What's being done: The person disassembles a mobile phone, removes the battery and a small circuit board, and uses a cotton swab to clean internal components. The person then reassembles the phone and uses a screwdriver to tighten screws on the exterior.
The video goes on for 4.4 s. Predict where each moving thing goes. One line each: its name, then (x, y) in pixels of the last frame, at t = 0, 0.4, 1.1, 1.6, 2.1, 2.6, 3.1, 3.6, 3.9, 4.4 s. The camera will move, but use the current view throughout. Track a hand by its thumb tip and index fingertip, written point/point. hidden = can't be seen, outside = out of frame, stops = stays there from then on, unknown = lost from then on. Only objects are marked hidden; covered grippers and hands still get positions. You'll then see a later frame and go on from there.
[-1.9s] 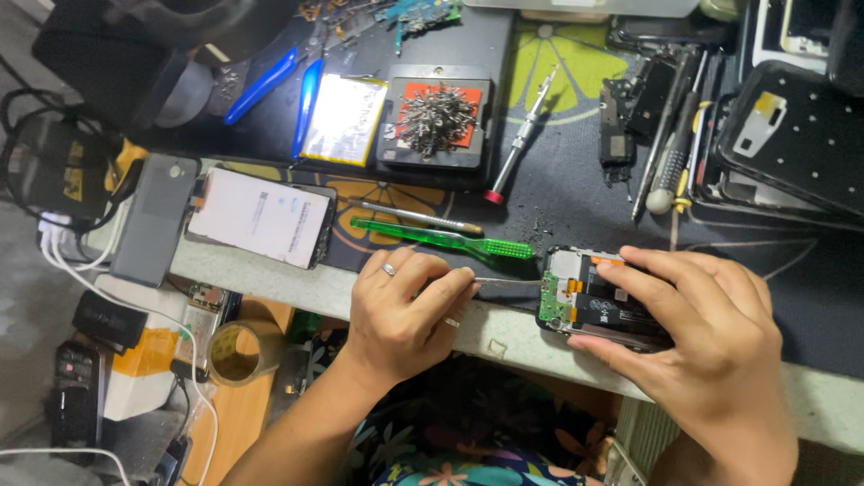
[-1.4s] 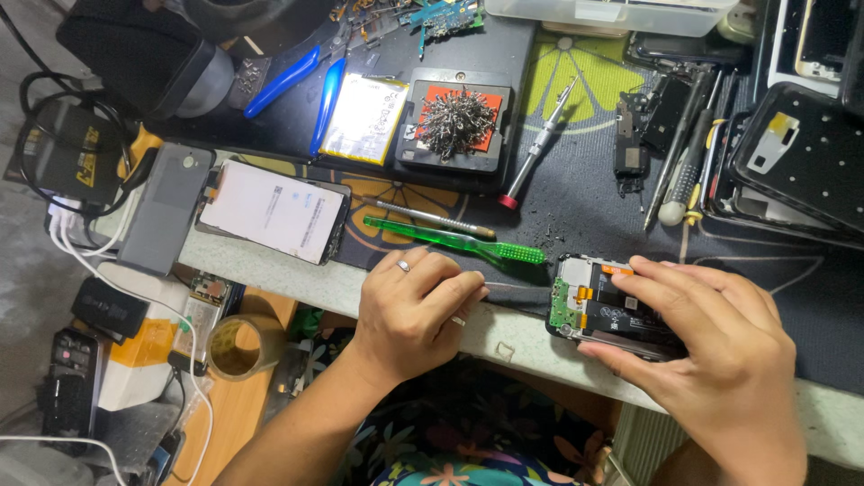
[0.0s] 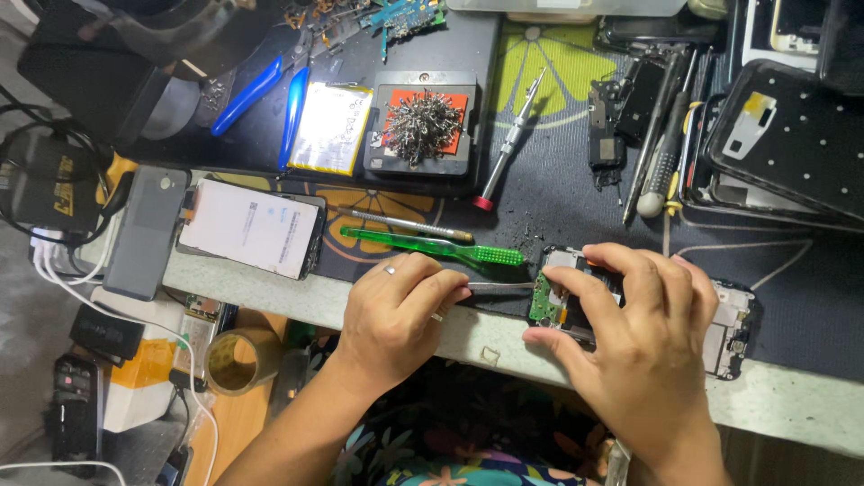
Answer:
thin metal pry tool: (486, 286) (486, 287) (485, 293) (491, 291) (489, 293) (494, 291) (494, 294) (491, 290) (495, 302) (526, 322)
left hand: (463, 291)/(459, 278) (461, 293)/(457, 280) (466, 296)/(462, 286) (467, 286)/(452, 297) (465, 291)/(449, 296) (470, 291)/(451, 289) (463, 300)/(452, 296) (464, 293)/(450, 294) (469, 310)/(455, 304) (523, 330)/(514, 295)

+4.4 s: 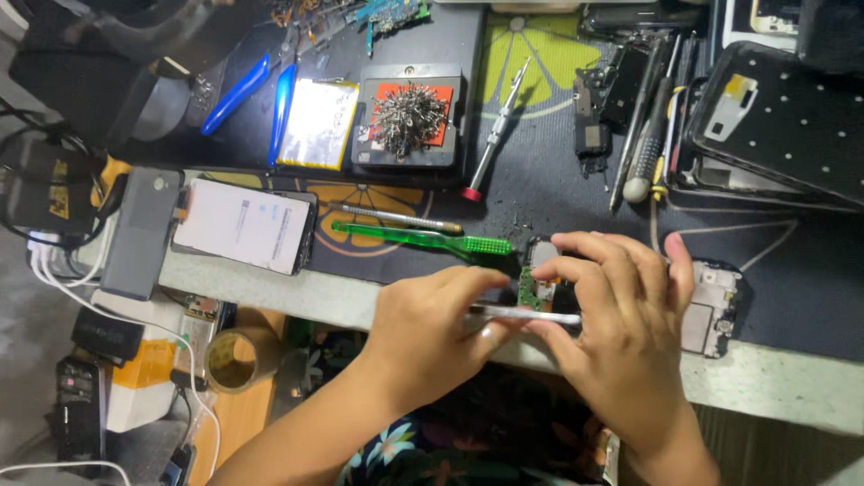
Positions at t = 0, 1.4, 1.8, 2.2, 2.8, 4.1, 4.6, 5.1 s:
thin metal pry tool: (513, 313) (506, 320) (497, 293) (501, 291) (514, 287) (513, 264) (516, 262) (514, 271)
small green circuit board with flex cable: (531, 289) (537, 237) (553, 217) (551, 216) (550, 206) stops
left hand: (511, 321)/(500, 287) (504, 203)/(516, 214) (479, 200)/(496, 181) (500, 194)/(523, 172) (508, 210)/(529, 172) (525, 197)/(520, 170) (535, 231)/(546, 159) (535, 229)/(537, 169)
right hand: (530, 324)/(545, 276) (572, 232)/(557, 224) (601, 198)/(586, 213) (593, 196)/(577, 213) (579, 197)/(566, 217) (601, 181)/(587, 212) (591, 183)/(579, 220) (587, 183)/(579, 218)

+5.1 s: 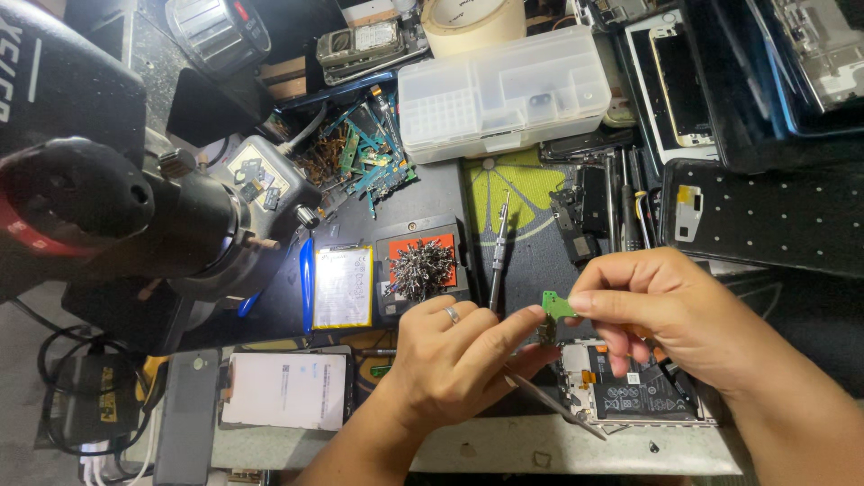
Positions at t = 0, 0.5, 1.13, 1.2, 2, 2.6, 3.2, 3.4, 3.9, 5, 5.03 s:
thin metal pry tool: (543, 396) (543, 400) (546, 387) (549, 390) (537, 400) (507, 392) (401, 308) (407, 280) (375, 320) (421, 135) (422, 127)
small green circuit board with flex cable: (555, 312) (551, 311) (553, 320) (554, 315) (512, 312) (521, 318) (490, 310) (486, 295) (458, 296) (372, 134) (372, 131)
left hand: (548, 350)/(538, 309) (546, 343)/(533, 315) (543, 343)/(546, 298) (542, 343)/(549, 293) (506, 348)/(514, 316) (510, 327)/(514, 293) (466, 332)/(462, 312) (469, 316)/(468, 303) (436, 341)/(448, 288) (403, 183)/(391, 139) (402, 179)/(395, 136)
right hand: (577, 294)/(579, 321) (572, 300)/(578, 317) (572, 305)/(570, 321) (571, 306)/(568, 324) (587, 316)/(585, 306) (569, 350)/(548, 318) (598, 350)/(604, 339) (615, 354)/(630, 340) (665, 258)/(624, 263) (784, 233)/(758, 287) (778, 235)/(757, 282)

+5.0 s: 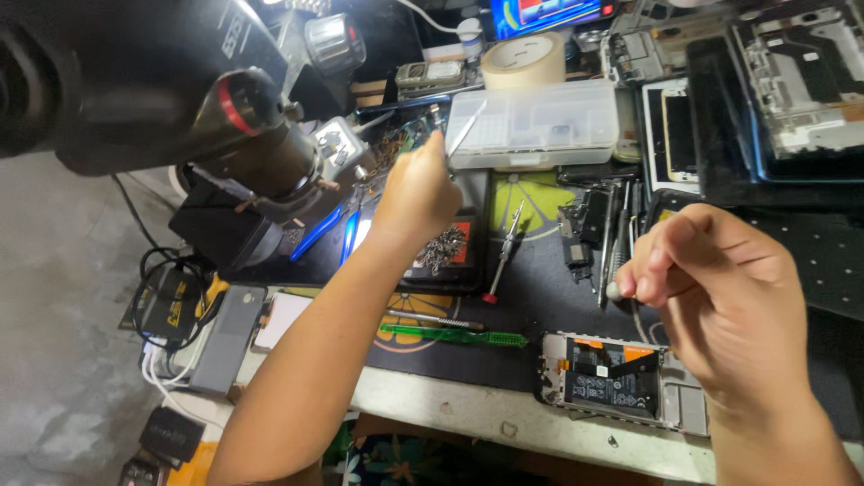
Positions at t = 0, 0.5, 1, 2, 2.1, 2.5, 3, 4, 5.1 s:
opened phone chassis: (626, 383) (626, 383) (626, 383) (608, 384) (594, 381) (575, 380) (573, 376) stops
thin metal pry tool: (459, 139) (444, 245) (424, 387) (447, 410) (466, 397) (467, 388) (451, 412) (469, 441) (474, 448)
small green circuit board with flex cable: (420, 136) (428, 182) stops
left hand: (436, 176)/(437, 143) (472, 306)/(493, 296) (487, 366)/(486, 343) (513, 392)/(510, 375) (516, 384)/(514, 364) (514, 378)/(509, 356) (499, 413)/(489, 392) (517, 427)/(514, 410) (517, 426)/(520, 415)
right hand: (679, 223)/(666, 260) (687, 259)/(672, 284) unknown

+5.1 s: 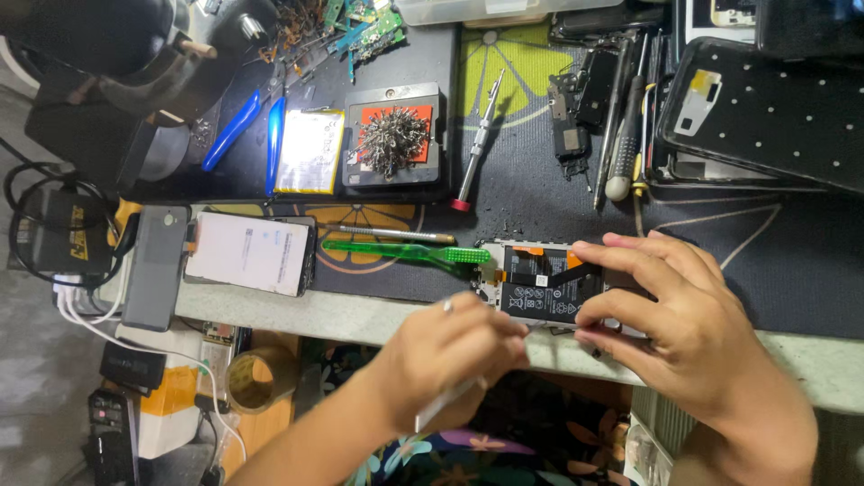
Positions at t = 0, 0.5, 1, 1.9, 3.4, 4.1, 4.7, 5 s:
opened phone chassis: (570, 285) (568, 288) (565, 292) (562, 287) (579, 291) (615, 86) (498, 84) (522, 64)
thin metal pry tool: (456, 393) (507, 403) (526, 376) (505, 343) (389, 306) (393, 293) (351, 261) (328, 200)
black phone battery: (549, 285) (549, 285) (549, 285) (549, 285) (549, 285) (609, 77) (497, 56) (520, 28)
green toothbrush: (406, 251) (406, 251) (406, 251) (406, 251) (395, 246) (382, 286) (336, 231) (335, 200)
left hand: (507, 361)/(512, 352) (521, 376)/(529, 364) (537, 385)/(520, 395) (491, 344)/(504, 325) (419, 280)/(414, 258) (404, 298)/(412, 280) (360, 250)/(364, 214) (370, 234)/(357, 201)
right hand: (582, 338)/(593, 312) (580, 348)/(584, 265) (586, 332)/(579, 268) (569, 331)/(571, 258) (580, 347)/(578, 256) (608, 142)/(640, 83) (563, 53)/(509, 50) (585, 23)/(505, 31)

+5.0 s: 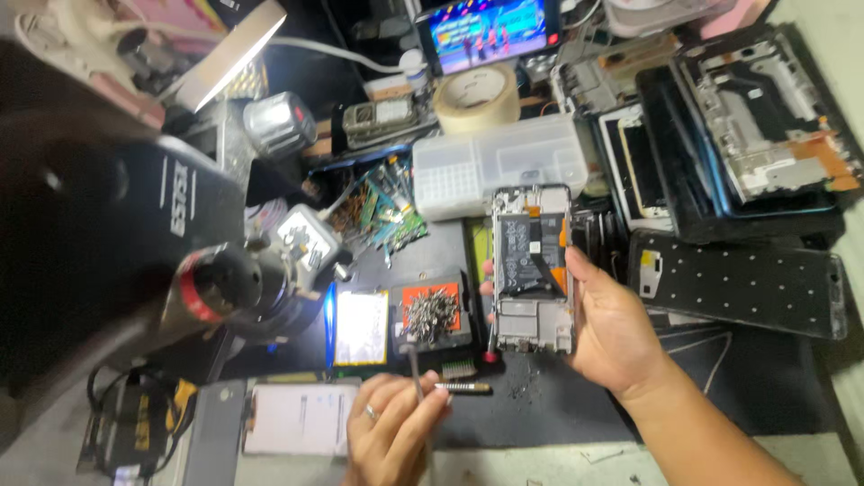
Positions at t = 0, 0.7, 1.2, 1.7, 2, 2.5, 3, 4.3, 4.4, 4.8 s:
opened phone chassis: (533, 270) (563, 267) (556, 278) (569, 283) (582, 279) (559, 290) (560, 287) (594, 273) (588, 274) (569, 287)
thin metal pry tool: (417, 381) (500, 369) (506, 392) hidden hidden hidden hidden (441, 365) (432, 369) hidden
black phone battery: (531, 254) (561, 252) (552, 264) (570, 264) (581, 260) (555, 272) (552, 270) (558, 346) (557, 352) (492, 326)
left hand: (447, 402)/(442, 382) (530, 355)/(533, 338) (541, 374)/(549, 345) (575, 409)/(581, 365) (570, 405)/(581, 365) (529, 373)/(539, 342) (507, 418)/(490, 383) (521, 389)/(544, 372) (520, 393)/(540, 374) (496, 356)/(495, 335)
right hand: (570, 250)/(516, 248) (642, 227)/(537, 232) (620, 237)/(522, 257) (639, 246)/(533, 265) (655, 255)/(541, 261) (605, 256)/(524, 269) (606, 263)/(528, 271) (576, 316)/(550, 256) (578, 317)/(548, 260) (575, 309)/(540, 277)

